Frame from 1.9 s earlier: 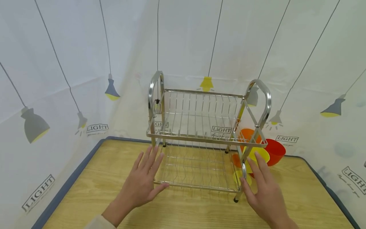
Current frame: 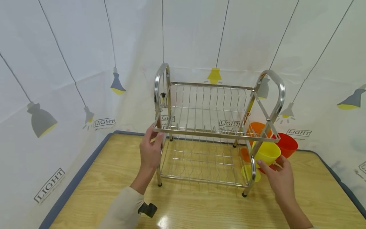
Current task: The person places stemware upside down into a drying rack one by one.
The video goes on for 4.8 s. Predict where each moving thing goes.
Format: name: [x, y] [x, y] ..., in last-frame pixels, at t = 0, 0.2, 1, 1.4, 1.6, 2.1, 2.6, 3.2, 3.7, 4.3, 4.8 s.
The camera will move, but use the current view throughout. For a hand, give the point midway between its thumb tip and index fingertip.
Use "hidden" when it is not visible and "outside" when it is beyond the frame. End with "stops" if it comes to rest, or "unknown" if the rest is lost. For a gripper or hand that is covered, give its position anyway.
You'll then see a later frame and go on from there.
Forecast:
yellow plastic goblet: [265, 156] [265, 156] [267, 156] [271, 159] [275, 159] [277, 161] [275, 166] [264, 169] [251, 168] [239, 165] [230, 163]
right hand: [267, 154] [264, 154] [264, 154] [271, 155] [275, 154] [277, 155] [276, 155] [265, 155] [252, 153] [240, 150] [231, 149]

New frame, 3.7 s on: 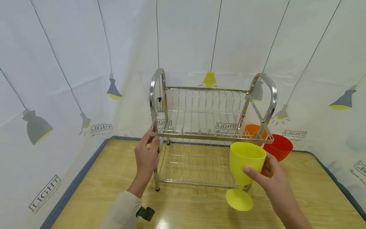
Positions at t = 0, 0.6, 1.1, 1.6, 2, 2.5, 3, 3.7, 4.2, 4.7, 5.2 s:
yellow plastic goblet: [245, 169] [233, 167] [224, 165] [217, 163] [217, 163] [216, 163] [216, 162] [214, 159] [213, 158] [208, 161] [205, 166]
left hand: [160, 132] [159, 133] [161, 135] [160, 133] [157, 136] [162, 138] [177, 141] [187, 145] [192, 151] [195, 152] [198, 155]
right hand: [248, 155] [236, 152] [227, 151] [220, 150] [220, 149] [218, 150] [218, 151] [216, 155] [214, 157] [212, 161] [210, 166]

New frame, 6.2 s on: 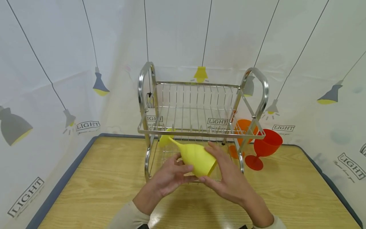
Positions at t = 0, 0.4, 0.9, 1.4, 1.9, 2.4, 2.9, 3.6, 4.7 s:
yellow plastic goblet: [193, 157] [189, 157] [191, 157] [201, 158] [206, 159] [207, 158] [208, 159] [217, 160] [231, 150]
left hand: [195, 157] [190, 158] [191, 159] [196, 158] [200, 159] [202, 160] [196, 161] [180, 154] [153, 139]
right hand: [201, 160] [200, 160] [199, 160] [206, 160] [204, 160] [205, 160] [208, 162] [218, 165] [230, 156]

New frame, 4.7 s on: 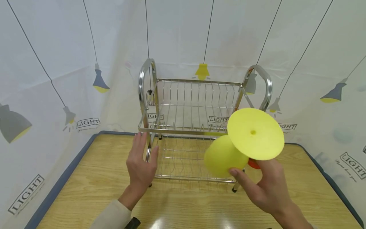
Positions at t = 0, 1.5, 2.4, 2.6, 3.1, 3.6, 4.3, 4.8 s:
yellow plastic goblet: [233, 149] [246, 114] [238, 96] [236, 97] [232, 101] [231, 104] stops
left hand: [153, 137] [150, 129] stops
right hand: [232, 155] [248, 114] [238, 95] [235, 96] [231, 96] [230, 101] [230, 99] [238, 100]

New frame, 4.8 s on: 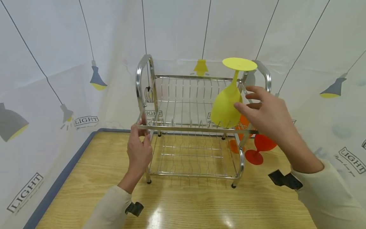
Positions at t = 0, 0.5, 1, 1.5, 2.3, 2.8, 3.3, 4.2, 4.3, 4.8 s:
red plastic goblet: [264, 144] [264, 144] [264, 144] [264, 144] [264, 144] [264, 144] [264, 144] [264, 144] [264, 144] [260, 137]
right hand: [237, 97] [249, 99] [256, 104] [265, 111] [261, 133] [261, 136] [269, 138] [269, 136] [269, 135] [267, 134]

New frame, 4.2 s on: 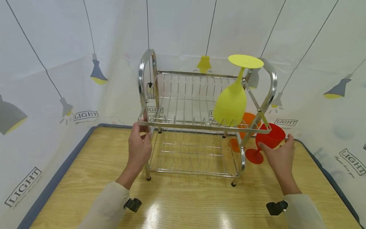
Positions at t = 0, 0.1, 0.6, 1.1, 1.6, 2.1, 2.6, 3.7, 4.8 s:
red plastic goblet: [268, 139] [268, 139] [268, 138] [272, 139] [275, 140] [275, 145] [271, 150] [260, 155] [240, 156]
right hand: [271, 136] [271, 135] [269, 134] [272, 133] [275, 131] [274, 134] [270, 137] [258, 140] [238, 142]

